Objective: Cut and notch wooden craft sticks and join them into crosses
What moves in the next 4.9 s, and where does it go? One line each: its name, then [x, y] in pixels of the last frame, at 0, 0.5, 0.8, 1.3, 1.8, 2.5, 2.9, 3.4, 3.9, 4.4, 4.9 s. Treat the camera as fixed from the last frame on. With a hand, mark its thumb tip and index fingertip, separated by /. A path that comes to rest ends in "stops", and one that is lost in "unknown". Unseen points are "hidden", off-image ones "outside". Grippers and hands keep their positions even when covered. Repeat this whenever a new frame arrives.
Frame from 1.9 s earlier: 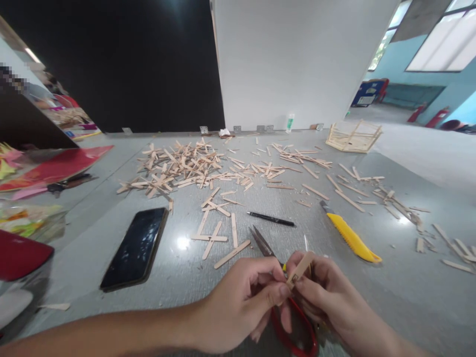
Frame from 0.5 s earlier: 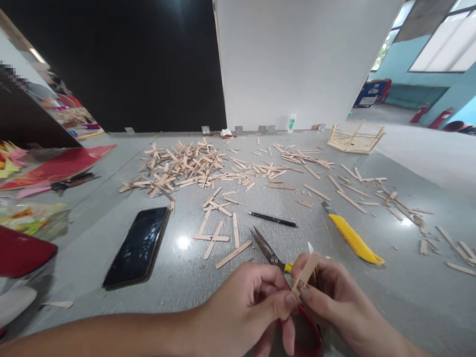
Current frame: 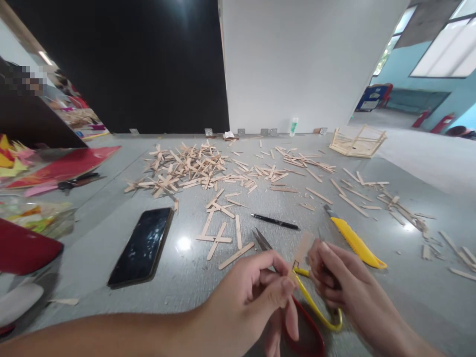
notched wooden craft stick: [296, 265] [295, 268] [299, 277] [297, 279] [297, 283] [293, 283] [293, 281] [297, 288] [288, 310] [284, 272] [279, 258]
dark-handled craft knife: [319, 283] [323, 290] [327, 298] [327, 297] [326, 301] [324, 299] [323, 297] [326, 300] [317, 317] [317, 295] [335, 251]
left hand: [302, 275]/[292, 290] [301, 273]/[292, 290] [307, 283]/[295, 296] [318, 293]/[295, 325] [316, 294]/[296, 322] [308, 293]/[297, 317] [303, 289]/[296, 311] [318, 303]/[296, 353] [303, 270]/[304, 271] [292, 251]/[272, 258] [284, 262]/[276, 288]
right hand: [310, 247]/[313, 272] [318, 292]/[309, 255] [310, 292]/[298, 295] [307, 297]/[328, 340] [306, 297]/[323, 341] [295, 289]/[307, 328] [296, 290]/[299, 316] [304, 292]/[296, 315] [300, 318]/[300, 347] [301, 297]/[287, 293] [327, 259]/[306, 261]

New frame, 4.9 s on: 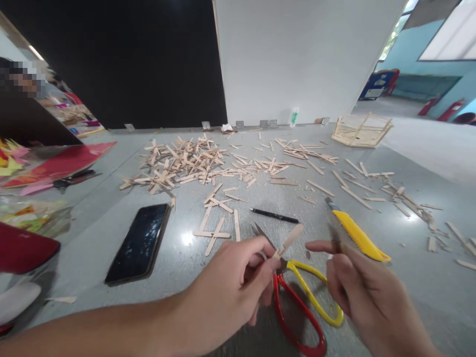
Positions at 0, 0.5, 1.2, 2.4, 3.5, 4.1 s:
dark-handled craft knife: [337, 246] [307, 275] [297, 282] [296, 278] [295, 274] [291, 277]
left hand: [283, 259]/[274, 285] [275, 258]/[267, 277] [271, 267]/[269, 279] [273, 261]/[265, 277] [268, 258]/[268, 271] [261, 266]/[266, 272]
right hand: [329, 256]/[306, 256] [302, 274]/[284, 257] [313, 293]/[285, 262] [299, 273]/[290, 286] [317, 289]/[287, 254] [313, 292]/[287, 255]

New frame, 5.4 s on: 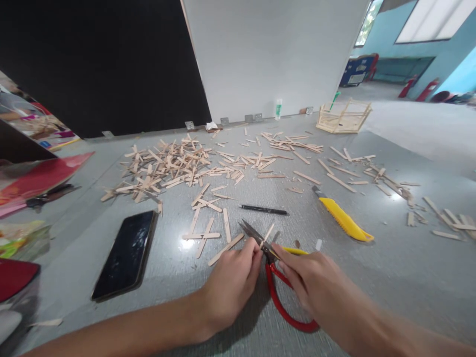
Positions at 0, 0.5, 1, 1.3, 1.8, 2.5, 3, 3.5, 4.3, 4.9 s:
notched wooden craft stick: [262, 244] [257, 236] [259, 240] [261, 243] [263, 245] [259, 242] [256, 240] [255, 235] [259, 236] [262, 241]
dark-handled craft knife: [285, 265] [293, 258] [289, 266] [284, 264] [287, 263] [287, 261] [286, 258] [291, 262] [298, 260] [295, 265]
left hand: [258, 251]/[256, 265] [260, 239]/[258, 259] [261, 246]/[257, 263] [255, 254]/[255, 266] [255, 254]/[256, 265] [254, 251]/[253, 262] [262, 240]/[259, 260] [263, 236]/[262, 255] [265, 240]/[263, 257] [259, 249]/[259, 264]
right hand: [284, 266]/[269, 258] [287, 255]/[270, 239] [290, 267]/[272, 243] [304, 269]/[274, 246] [285, 261]/[271, 256] [276, 254]/[259, 252] [273, 258]/[259, 243] [283, 259]/[262, 237] [290, 258]/[268, 238] [286, 270]/[269, 243]

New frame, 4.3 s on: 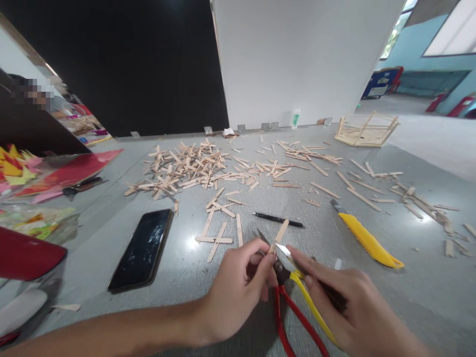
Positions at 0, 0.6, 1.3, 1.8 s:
left hand: [281, 252]/[277, 271] [273, 261]/[271, 278] [284, 254]/[274, 275] [286, 253]/[275, 271]
right hand: [306, 276]/[283, 251] [301, 288]/[283, 256] [301, 275]/[282, 256] [298, 270]/[279, 251]

